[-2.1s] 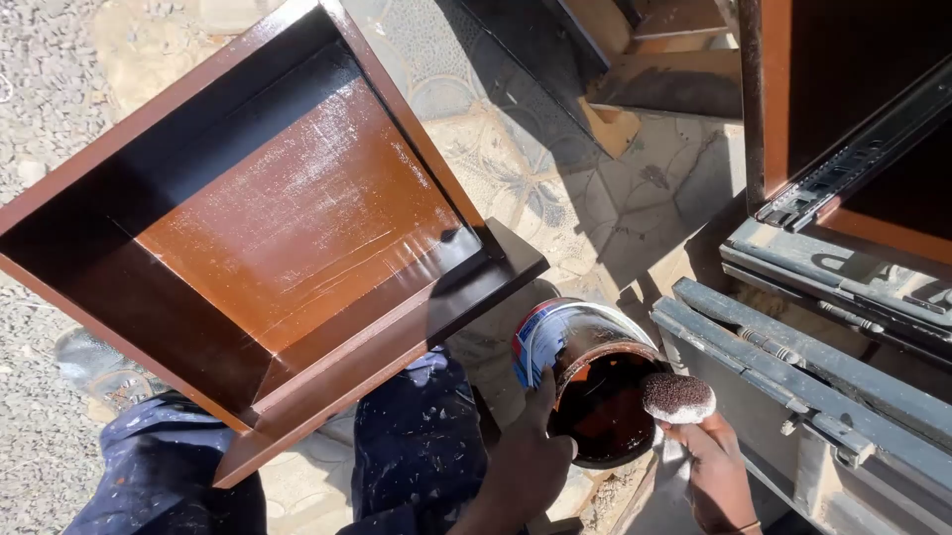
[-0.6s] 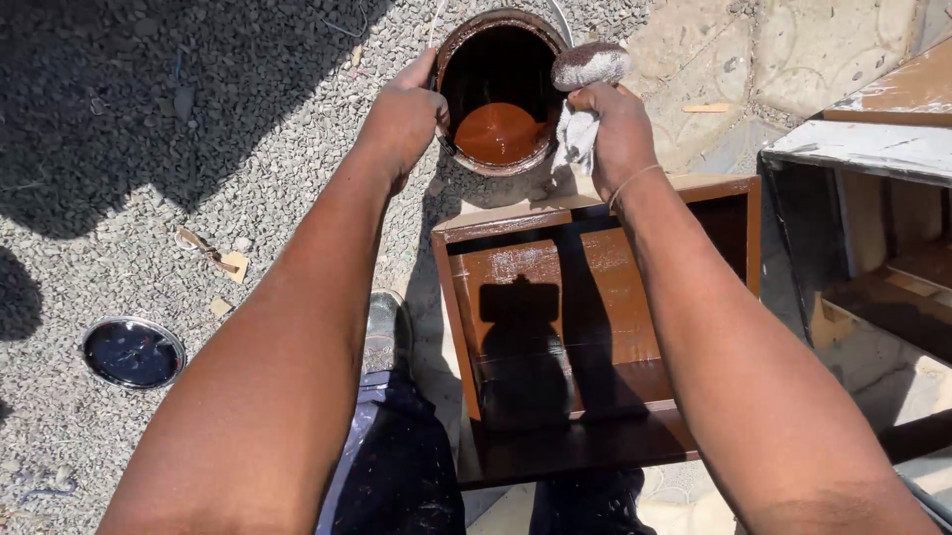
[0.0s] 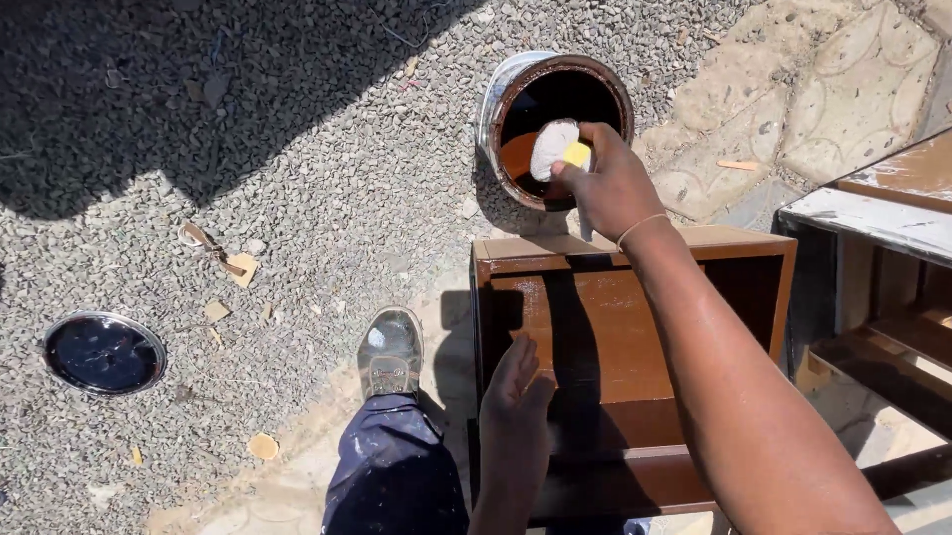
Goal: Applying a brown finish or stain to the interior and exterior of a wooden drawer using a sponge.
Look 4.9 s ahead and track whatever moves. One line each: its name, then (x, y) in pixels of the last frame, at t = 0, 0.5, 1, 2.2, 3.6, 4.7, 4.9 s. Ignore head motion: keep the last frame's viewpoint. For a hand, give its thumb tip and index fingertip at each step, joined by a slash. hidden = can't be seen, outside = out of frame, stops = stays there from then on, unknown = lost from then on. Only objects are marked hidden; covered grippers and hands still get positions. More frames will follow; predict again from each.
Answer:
white cloth-wrapped sponge: (558, 150) (529, 128) (535, 127) (540, 166) (537, 368) (509, 394) (496, 398)
brown wooden drawer: (632, 372) (632, 372) (632, 372) (632, 372) (632, 372) (632, 372) (639, 350)
left hand: (548, 377)/(524, 335) (511, 360)/(503, 332) (493, 355)/(488, 336) (465, 352)/(474, 336) (456, 380)/(468, 371) (517, 466)/(509, 476) (564, 488)/(540, 489)
right hand: (557, 166)/(574, 136) (540, 138)/(546, 115) (554, 131)/(558, 107) (543, 140)/(550, 141) (550, 366)/(541, 367) (518, 387)/(511, 402) (508, 402)/(504, 401)

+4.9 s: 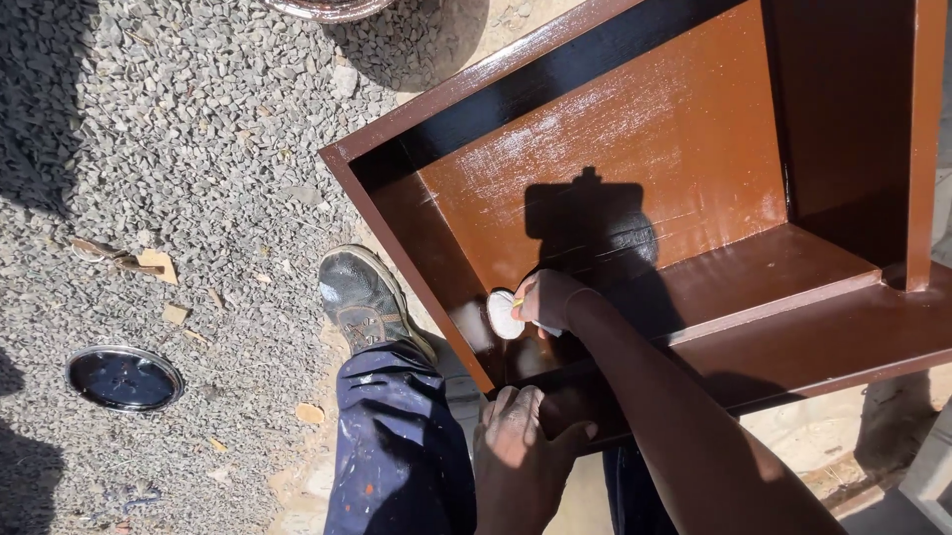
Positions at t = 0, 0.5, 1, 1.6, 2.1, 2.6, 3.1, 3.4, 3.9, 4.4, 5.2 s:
white cloth-wrapped sponge: (506, 314) (497, 368) (505, 318) (460, 254) (433, 215) (391, 220) (492, 338) (394, 206) (514, 318) (518, 317) (451, 262)
brown wooden drawer: (640, 201) (644, 217) (643, 219) (657, 207) (657, 207) (659, 196) (660, 195) (658, 198) (653, 203) (651, 199) (668, 198)
left hand: (583, 419)/(552, 426) (543, 403)/(548, 416) (544, 399)/(543, 415) (547, 398)/(547, 421) (550, 394)/(553, 417) (558, 394)/(557, 416) (560, 394)/(558, 419) (562, 396)/(561, 417) (558, 397)/(558, 415) (552, 394)/(556, 413) (549, 403)/(556, 429)
right hand: (520, 315)/(520, 313) (503, 361)/(514, 375) (512, 319)/(517, 332) (487, 261)/(470, 242) (464, 222)/(447, 203) (434, 222)/(407, 209) (501, 329)/(507, 328) (442, 204)/(397, 191) (537, 314)/(532, 317) (534, 309)/(537, 327) (469, 250)/(468, 259)

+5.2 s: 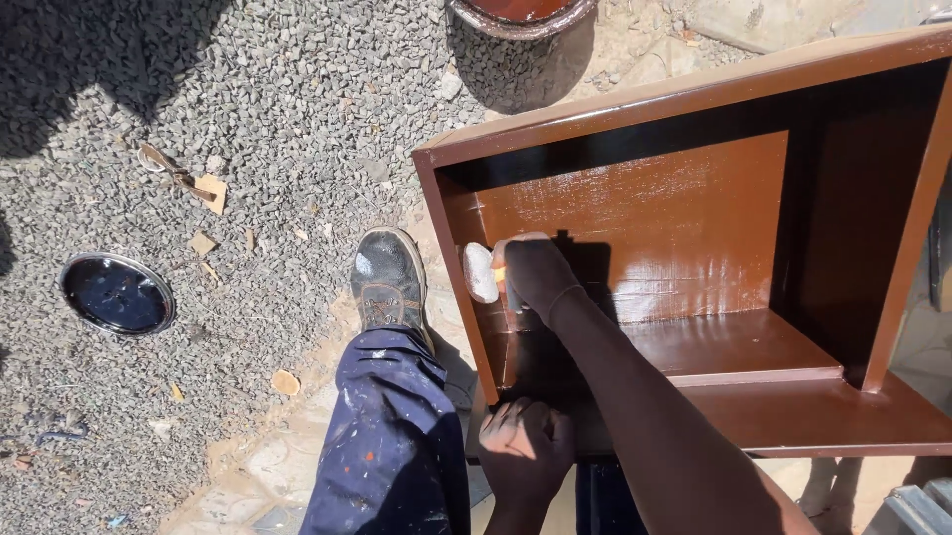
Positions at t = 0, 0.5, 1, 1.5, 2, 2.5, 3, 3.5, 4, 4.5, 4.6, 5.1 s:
white cloth-wrapped sponge: (480, 272) (472, 179) (494, 361) (444, 241) (435, 145) (661, 75) (429, 165) (497, 187) (474, 216) (452, 121) (395, 147) (657, 106)
left hand: (544, 412)/(546, 436) (450, 380)/(477, 431) (327, 337)/(366, 357) (254, 360)/(297, 378) (239, 361)/(282, 382) (276, 340)/(319, 363) (295, 317)/(333, 335) (318, 296)/(357, 326) (312, 301)/(348, 330) (289, 324)/(325, 348) (265, 333)/(301, 357) (216, 382)/(242, 398)
right hand: (499, 267)/(496, 274) (492, 182)/(470, 157) (496, 383)/(487, 349) (444, 262)/(456, 240) (446, 192)/(448, 183) (664, 96)/(671, 66) (449, 143)/(446, 150) (518, 182)/(497, 172) (473, 187)/(478, 194) (462, 101)/(466, 114) (409, 122)/(416, 121) (645, 93)/(683, 77)

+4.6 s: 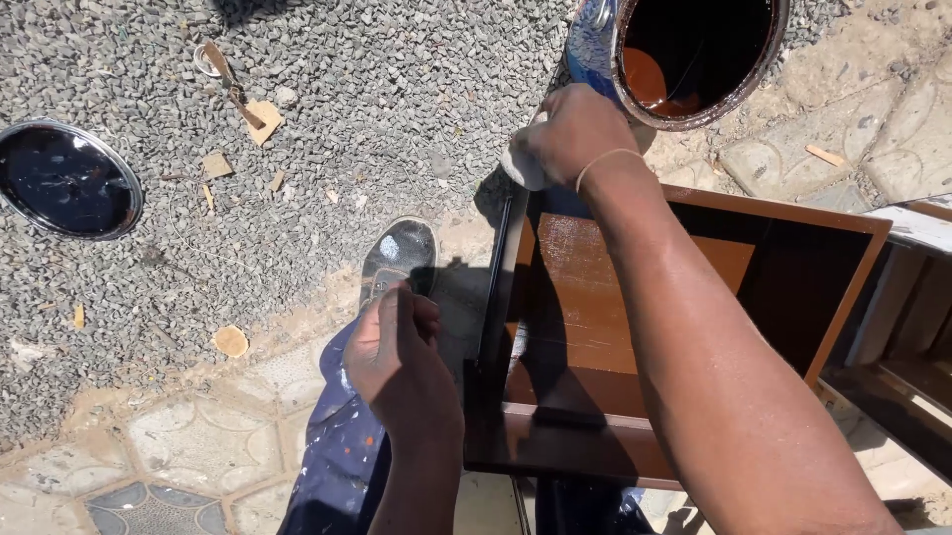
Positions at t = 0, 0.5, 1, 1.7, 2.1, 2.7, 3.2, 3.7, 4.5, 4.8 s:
white cloth-wrapped sponge: (525, 160) (720, 210) (558, 301) (511, 293) (567, 102) (521, 275) (651, 35) (639, 52) (651, 71) (648, 75)
left hand: (400, 285)/(436, 318) (323, 318)/(357, 341) (306, 319)/(337, 339) (344, 313)/(380, 332) (356, 308)/(392, 324) (417, 264)/(444, 287) (573, 245)/(582, 237) (561, 231)/(577, 247) (569, 242)/(585, 262) (575, 246)/(589, 261)
right hand: (546, 146)/(559, 149) (719, 198)/(744, 197) (574, 308)/(566, 292) (524, 309)/(527, 309) (560, 109)/(559, 88) (531, 274)/(540, 274) (654, 37)/(667, 13) (650, 52)/(670, 22) (677, 40)/(675, 46) (684, 33)/(667, 52)

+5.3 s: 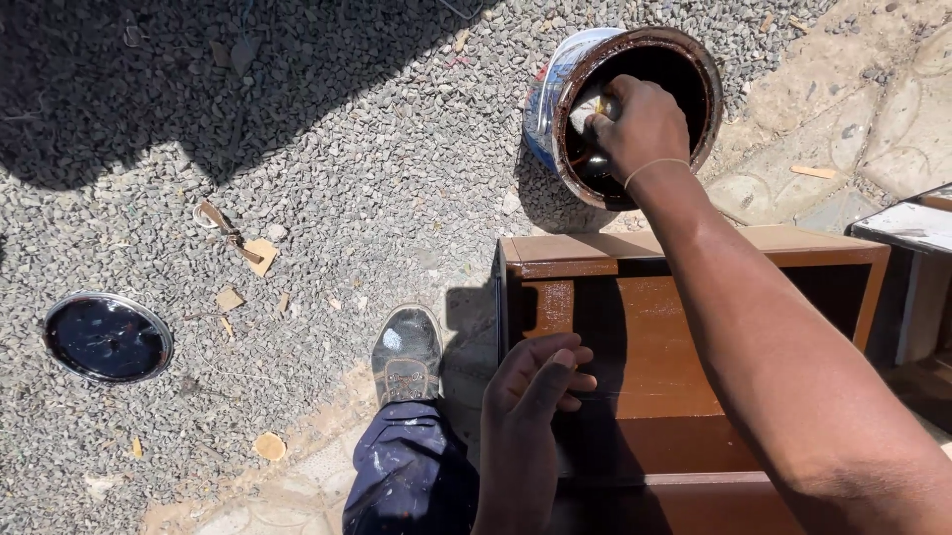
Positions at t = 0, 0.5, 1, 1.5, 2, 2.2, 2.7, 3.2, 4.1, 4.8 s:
white cloth-wrapped sponge: (591, 113) (586, 123) (599, 150) (600, 168) (594, 166) (621, 198) (595, 366) (539, 391) (481, 397) (485, 413)
left hand: (562, 355)/(582, 342) (551, 343)/(573, 333) (543, 342)/(568, 331) (481, 355)/(498, 350) (442, 368)/(463, 358) (426, 373)/(444, 367) (461, 389)/(470, 386) (478, 399)/(483, 393) (481, 404)/(489, 395) (484, 393)/(492, 388)
right hand: (595, 123)/(606, 97) (611, 121)/(610, 103) (638, 129)/(620, 129) (604, 131)/(613, 144) (600, 130)/(616, 135) (638, 162)/(609, 173) (618, 369)/(598, 350) (552, 388)/(545, 399) (483, 387)/(487, 415) (514, 397)/(508, 398)

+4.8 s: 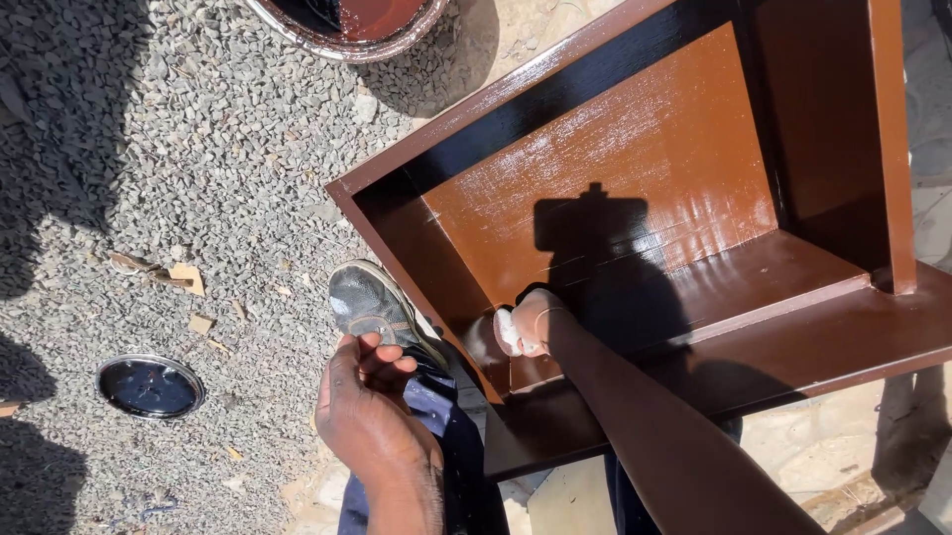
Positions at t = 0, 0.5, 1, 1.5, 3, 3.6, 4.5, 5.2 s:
white cloth-wrapped sponge: (509, 330) (501, 383) (432, 304) (406, 250) (457, 272) (500, 378) (471, 416) (462, 397)
left hand: (348, 345)/(362, 335) (334, 344)/(340, 330) (313, 349)/(322, 337) (316, 347)/(325, 337) (313, 340)/(332, 326) (286, 369)/(304, 355) (232, 455)/(252, 437) (240, 486)/(260, 460)
right hand: (533, 303)/(529, 306) (529, 388)/(529, 385) (468, 311)/(441, 294) (440, 247)/(415, 239) (468, 253)/(481, 271) (506, 358)/(510, 372) (514, 428)/(477, 427) (472, 409)/(480, 392)

